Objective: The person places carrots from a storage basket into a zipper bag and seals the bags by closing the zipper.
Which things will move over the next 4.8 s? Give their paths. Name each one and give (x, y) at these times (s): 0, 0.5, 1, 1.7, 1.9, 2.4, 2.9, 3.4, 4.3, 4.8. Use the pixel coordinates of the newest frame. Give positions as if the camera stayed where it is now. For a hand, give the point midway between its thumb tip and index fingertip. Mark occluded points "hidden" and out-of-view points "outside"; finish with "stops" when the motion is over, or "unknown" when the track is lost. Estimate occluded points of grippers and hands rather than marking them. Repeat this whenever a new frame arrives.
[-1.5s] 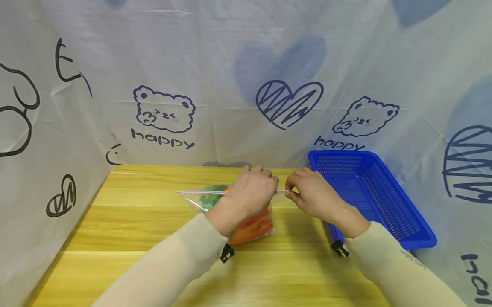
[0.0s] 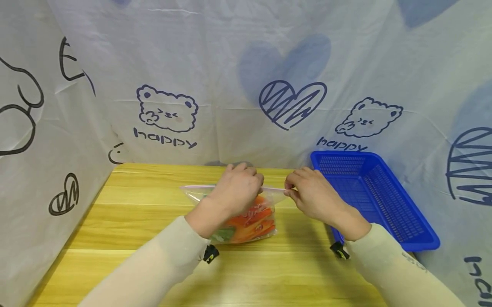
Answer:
clear zipper bag of carrots: (240, 213) (240, 214) (239, 213) (239, 213) (239, 213) (239, 213) (239, 214) (240, 213) (240, 197) (242, 191)
left hand: (258, 187) (252, 187) (245, 186) (228, 184) (223, 184) (216, 185) (207, 183) (193, 182) (215, 169) (229, 189)
right hand: (283, 190) (283, 190) (283, 190) (285, 188) (285, 188) (285, 189) (285, 188) (286, 187) (267, 171) (252, 184)

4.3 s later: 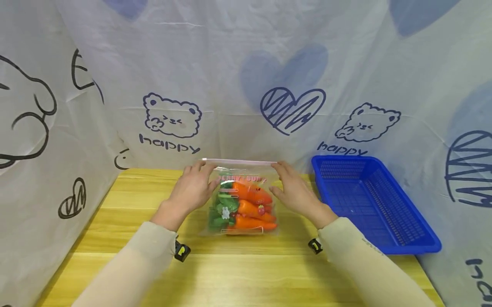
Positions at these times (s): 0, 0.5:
left hand: (217, 172) (231, 193)
right hand: (268, 175) (254, 188)

